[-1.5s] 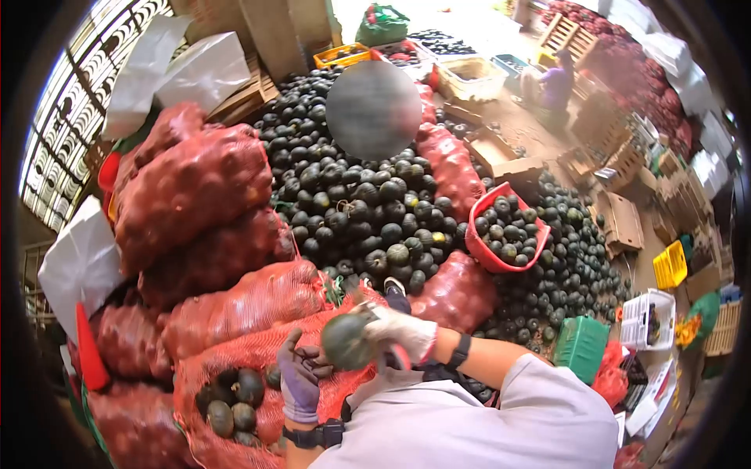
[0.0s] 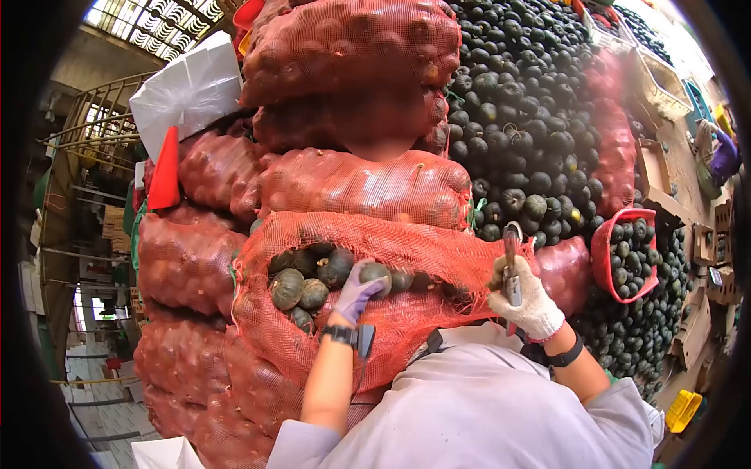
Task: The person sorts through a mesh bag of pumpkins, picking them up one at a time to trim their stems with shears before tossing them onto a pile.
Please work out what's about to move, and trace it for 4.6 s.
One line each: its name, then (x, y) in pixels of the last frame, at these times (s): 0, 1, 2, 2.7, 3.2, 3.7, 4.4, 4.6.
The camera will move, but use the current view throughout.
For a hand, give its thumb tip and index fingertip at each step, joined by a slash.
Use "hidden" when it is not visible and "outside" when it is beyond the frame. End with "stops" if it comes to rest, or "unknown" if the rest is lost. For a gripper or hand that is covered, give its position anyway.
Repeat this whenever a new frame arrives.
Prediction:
pruning shears: (512, 267) (568, 271) (456, 289) (598, 345) (624, 290) (497, 278) (517, 274) (515, 268)
dark green pumpkin: (375, 279) (557, 263) hidden hidden hidden hidden hidden hidden
dark green pumpkin: (400, 279) hidden (374, 322) (591, 315) hidden hidden hidden hidden
dark green pumpkin: hidden hidden (426, 281) (426, 281) (426, 281) (426, 281) (408, 299) (388, 302)
left hand: (385, 286)/(379, 264) (403, 272)/(383, 265) (344, 315)/(380, 295) (476, 281)/(494, 267) (361, 281)/(380, 281) (442, 330)/(445, 316) (394, 301)/(410, 290) (364, 294)/(405, 278)
right hand: (492, 298)/(493, 269) (577, 260)/(558, 239) (443, 324)/(442, 280) (620, 318)/(598, 298) (635, 268)/(631, 274) (482, 284)/(489, 267) (501, 280)/(507, 259) (499, 276)/(503, 258)

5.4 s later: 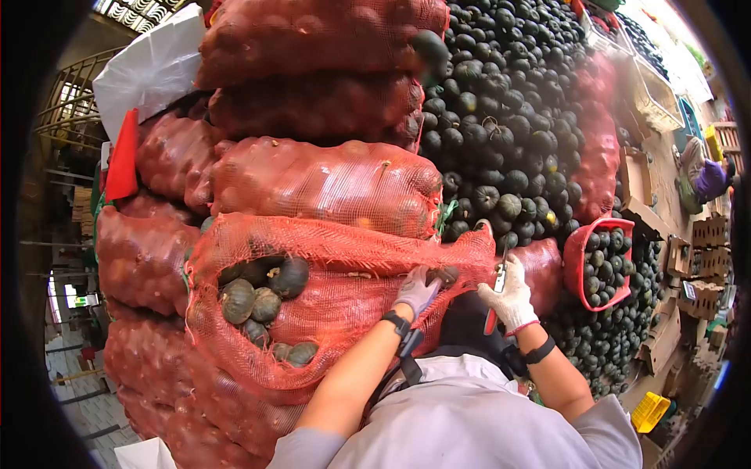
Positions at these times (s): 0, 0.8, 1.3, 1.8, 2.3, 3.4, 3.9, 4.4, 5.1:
pruning shears: (499, 281) (526, 256) (529, 314) (520, 346) (557, 291) (552, 344) (558, 362) (595, 316) (523, 352)
open red mesh bag: (329, 293) (346, 300) (345, 308) (344, 309) (323, 283) stops
dark green pumpkin: (442, 277) (346, 233) (327, 131) stops
dark green pumpkin: hidden hidden hidden hidden (317, 391) (365, 361) (517, 367) hidden hidden
ribbed green pumpkin: (302, 353) (302, 353) (302, 353) (302, 353) (302, 353) (302, 353) hidden hidden (320, 389)
left hand: (443, 281)/(430, 275) (327, 267)/(361, 245) (444, 347)/(439, 316) (446, 357)/(442, 335) (308, 406)/(302, 360) (317, 356)/(361, 340) (524, 347)/(517, 317) (319, 314)/(307, 308) (339, 395)/(314, 367)
right hand: (484, 285)/(499, 261) (526, 251)/(516, 238) (539, 330)/(514, 320) (525, 376)/(503, 342) (542, 293)/(557, 268) (549, 341)/(554, 324) (539, 374)/(539, 350) (621, 308)/(611, 309) (525, 335)/(522, 337)

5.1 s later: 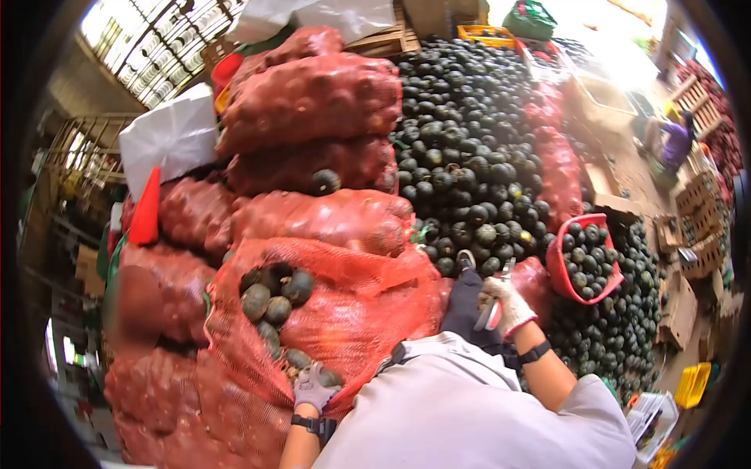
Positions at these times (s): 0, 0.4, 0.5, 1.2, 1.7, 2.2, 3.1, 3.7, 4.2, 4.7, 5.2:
pruning shears: (495, 299) (487, 287) (483, 286) (506, 290) (466, 272) (478, 278) (465, 273) (330, 312) (366, 298) (492, 307) (491, 298)
open red mesh bag: (329, 317) (329, 317) (329, 317) (329, 317) (304, 323) (305, 317) stops
ribbed green pumpkin: (325, 379) (310, 353) (311, 350) (428, 116) hidden hidden hidden hidden hidden hidden hidden
ribbed green pumpkin: hidden hidden hidden hidden (265, 358) (298, 344) hidden hidden hidden hidden hidden
dark green pumpkin: hidden hidden hidden hidden (238, 342) (238, 342) (228, 345) (298, 319) (336, 311) (486, 279) (486, 269)
mottled grey-green pumpkin: (256, 301) (256, 301) (256, 301) (256, 301) (256, 301) (256, 301) (256, 301) (256, 301) (256, 301) (247, 303) (316, 205)
left hand: (344, 390)/(320, 366) (314, 363)/(295, 340) (309, 359)/(304, 340) (283, 309)/(290, 306) (242, 370)/(221, 371) (308, 345)/(284, 335) (247, 342)/(215, 333) (280, 320)/(301, 297) (319, 301)/(345, 287) (247, 299)/(237, 294) (266, 277)/(278, 245)
right hand: (489, 281)/(490, 287) (487, 266)/(485, 274) (486, 263)/(484, 272) (517, 261)/(515, 267) (460, 253)/(460, 262) (472, 259)/(474, 267) (456, 259)/(459, 263) (352, 316)/(336, 298) (358, 295)/(355, 287) (507, 272)/(489, 271) (507, 266)/(491, 260)

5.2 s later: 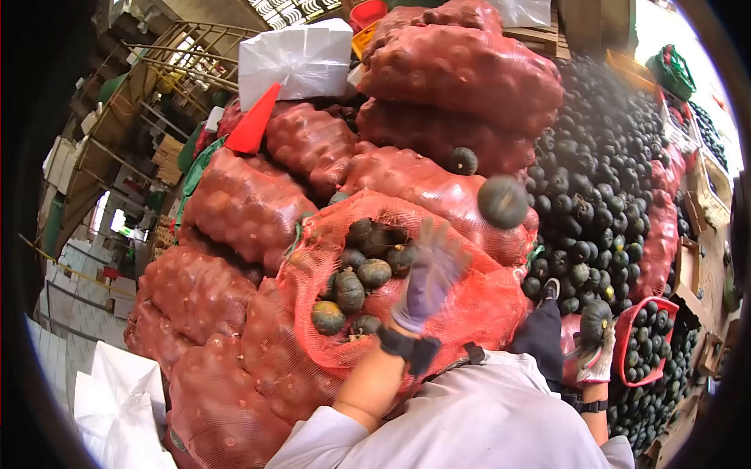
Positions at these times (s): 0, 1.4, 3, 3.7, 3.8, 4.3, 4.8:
pruning shears: (583, 349) (494, 312) (579, 329) (585, 344) (584, 341) (588, 333) (577, 316)
small green pumpkin: (373, 273) (479, 304) hidden hidden hidden hidden hidden
mottled green pumpkin: (349, 290) (349, 290) (349, 290) (351, 300) (375, 305) (541, 101) hidden
left hand: (417, 256)/(435, 222) (445, 282)/(475, 281) (241, 306)/(226, 302) (332, 306)/(343, 291) (353, 299)/(374, 287) (373, 299)/(359, 288) (376, 368)/(346, 331)
right hand: (611, 327)/(598, 314) (508, 327)/(508, 309) (576, 314)/(581, 316) (588, 328)/(587, 331) (586, 323)/(587, 325) (593, 310)/(591, 319) (576, 296)/(576, 304)

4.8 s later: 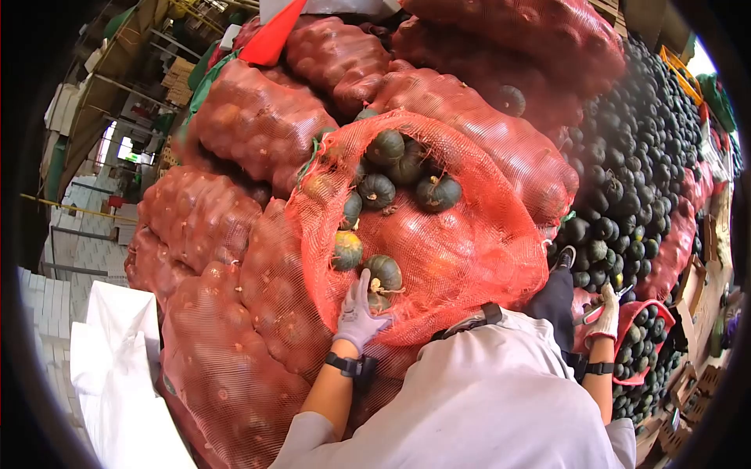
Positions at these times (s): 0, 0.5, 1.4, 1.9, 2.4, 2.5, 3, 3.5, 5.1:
pruning shears: (604, 305) (600, 307) (601, 316) (589, 272) (503, 302) (518, 302) (502, 281) (501, 284) (618, 302)
open red mesh bag: (417, 231) (418, 237) (443, 245) (443, 245) (443, 245) (443, 245) (443, 245) (443, 245) (414, 225)
dark green pumpkin: (378, 303) (401, 309) (435, 317) (425, 276) (403, 253) (337, 249) (428, 263) (470, 259) hidden
left hand: (392, 317)/(365, 271) (380, 293)/(373, 273) (439, 332)/(428, 308) (373, 267)/(419, 258) (421, 279)/(374, 229) (350, 269)/(314, 227) (372, 272)/(429, 225) (450, 260)/(470, 230) (288, 242)/(294, 234)
right hand: (609, 284)/(606, 292) (606, 287)/(604, 295) (609, 295)/(605, 300) (564, 293)/(583, 262) (495, 336)/(493, 304) (509, 333)/(509, 300) (516, 304)/(513, 274) (509, 307)/(511, 284) (623, 288)/(626, 280)

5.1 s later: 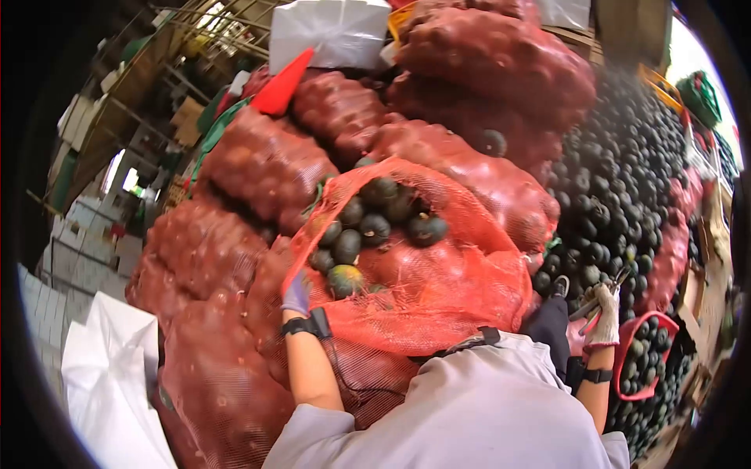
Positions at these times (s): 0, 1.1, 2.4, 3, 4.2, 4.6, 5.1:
pruning shears: (601, 300) (594, 294) (595, 314) (585, 306) (555, 300) (596, 358) (608, 429)
green pumpkin with yellow patch: (344, 280) (380, 297) hidden hidden hidden hidden hidden
dark green pumpkin: hidden hidden hidden (339, 229) (528, 293) (600, 338) hidden
dark green pumpkin: hidden hidden hidden (360, 248) (360, 248) (363, 242) (430, 248)
left hand: (295, 272)/(300, 267) (389, 289)/(355, 278) (345, 249)/(332, 239) (350, 226)/(347, 225) (470, 266)/(469, 248) (375, 244)/(338, 237) (403, 242)/(420, 235)
right hand: (602, 286)/(606, 279) (595, 280)/(597, 279) (602, 293)/(602, 296) (584, 289)/(590, 289) (542, 283)/(530, 270) (614, 344)/(607, 336) (636, 427)/(630, 419)

